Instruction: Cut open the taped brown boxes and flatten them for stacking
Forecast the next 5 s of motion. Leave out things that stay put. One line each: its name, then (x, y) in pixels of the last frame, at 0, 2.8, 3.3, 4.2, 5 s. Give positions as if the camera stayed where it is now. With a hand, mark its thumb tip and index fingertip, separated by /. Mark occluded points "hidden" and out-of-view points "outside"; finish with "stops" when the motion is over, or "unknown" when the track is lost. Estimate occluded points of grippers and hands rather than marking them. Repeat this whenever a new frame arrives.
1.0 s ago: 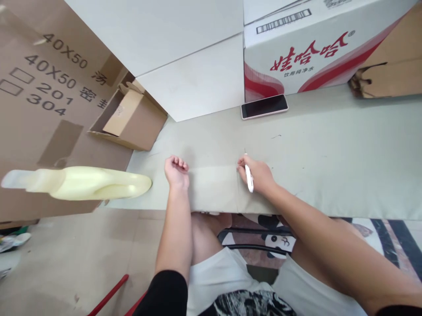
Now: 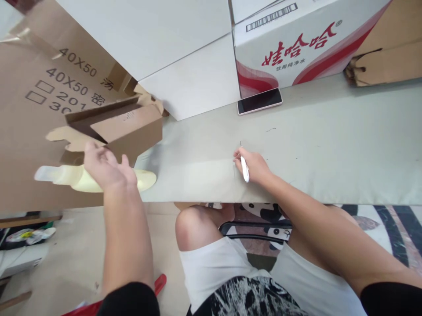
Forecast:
small brown cardboard box: (117, 132) (226, 138) (233, 146) (233, 122) (239, 151)
white utility knife: (245, 166) (291, 134) (301, 139) (282, 138) (286, 142)
left hand: (112, 150)/(98, 156) (190, 153)/(198, 152) (204, 147)/(205, 140) (210, 149)/(219, 164) (224, 160)/(226, 141)
right hand: (238, 163)/(235, 159) (259, 125)/(284, 117) (277, 117)/(286, 122) (252, 131)/(261, 123) (251, 120)/(244, 120)

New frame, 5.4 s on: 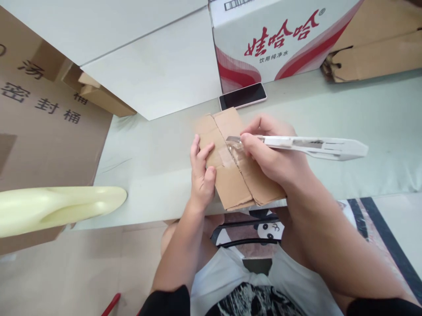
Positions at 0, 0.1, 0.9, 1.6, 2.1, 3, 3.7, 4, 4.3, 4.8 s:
white utility knife: (300, 146) (301, 146) (290, 151) (298, 148) (301, 148) (300, 149) (304, 148) stops
right hand: (237, 137)/(245, 144) (238, 140)/(246, 147) (238, 151)/(238, 151) (240, 151)/(247, 150) stops

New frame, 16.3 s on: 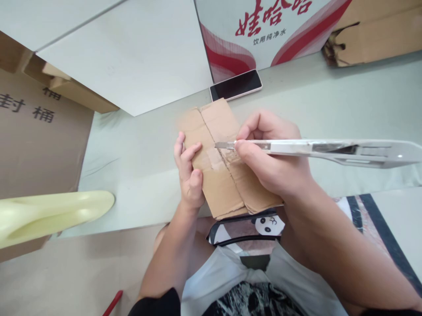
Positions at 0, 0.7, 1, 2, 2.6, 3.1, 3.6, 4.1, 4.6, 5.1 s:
small brown cardboard box: (225, 160) (225, 160) (226, 160) (215, 161) (215, 142) (221, 140) (208, 144) (220, 150) (228, 155) (226, 156)
white utility knife: (320, 149) (321, 150) (320, 149) (311, 130) (273, 138) (278, 135) (276, 139) (330, 139) (315, 165) (297, 167)
left hand: (198, 173)/(199, 146) (198, 174)/(198, 147) (197, 173)/(199, 146) (187, 170)/(189, 146) (182, 156)/(178, 138) (186, 164)/(185, 135) (182, 186)/(173, 146) (201, 189)/(211, 159) (216, 193)/(225, 164) (216, 191)/(225, 164)
right hand: (227, 148)/(242, 147) (229, 147)/(242, 147) (227, 147)/(242, 147) (255, 107)/(268, 111) (242, 133)/(248, 125) (245, 130)/(255, 122) (243, 136)/(244, 130) (274, 108)/(264, 112) (243, 146)/(244, 147) (237, 150)/(238, 150)

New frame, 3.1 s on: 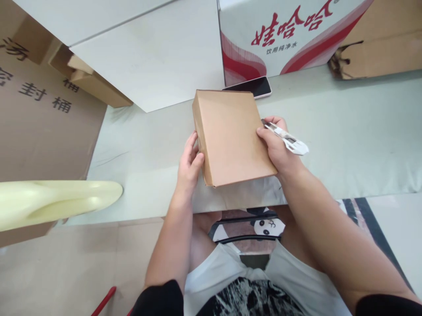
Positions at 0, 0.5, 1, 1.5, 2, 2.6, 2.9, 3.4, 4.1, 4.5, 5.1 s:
small brown cardboard box: (232, 138) (222, 141) (235, 145) (242, 151) stops
white utility knife: (286, 137) (283, 140) (337, 139) (324, 160) (307, 162) (302, 157) (332, 154) (332, 153) (334, 154) (331, 159) (332, 163)
left hand: (200, 158)/(198, 131) (199, 176)/(191, 139) (216, 180)/(226, 154) (229, 184)/(238, 159) (229, 182)/(238, 159) (228, 182)/(237, 159) (228, 181)/(235, 159) (229, 181)/(236, 159) (228, 180)/(234, 159) stops
right hand: (256, 131)/(265, 123) (253, 136)/(254, 130) (287, 110)/(278, 114) (258, 142)/(258, 143) (252, 146)/(252, 146) (249, 148)/(249, 149) (258, 151)/(263, 155) (258, 153)/(266, 157) (257, 153)/(265, 156) stops

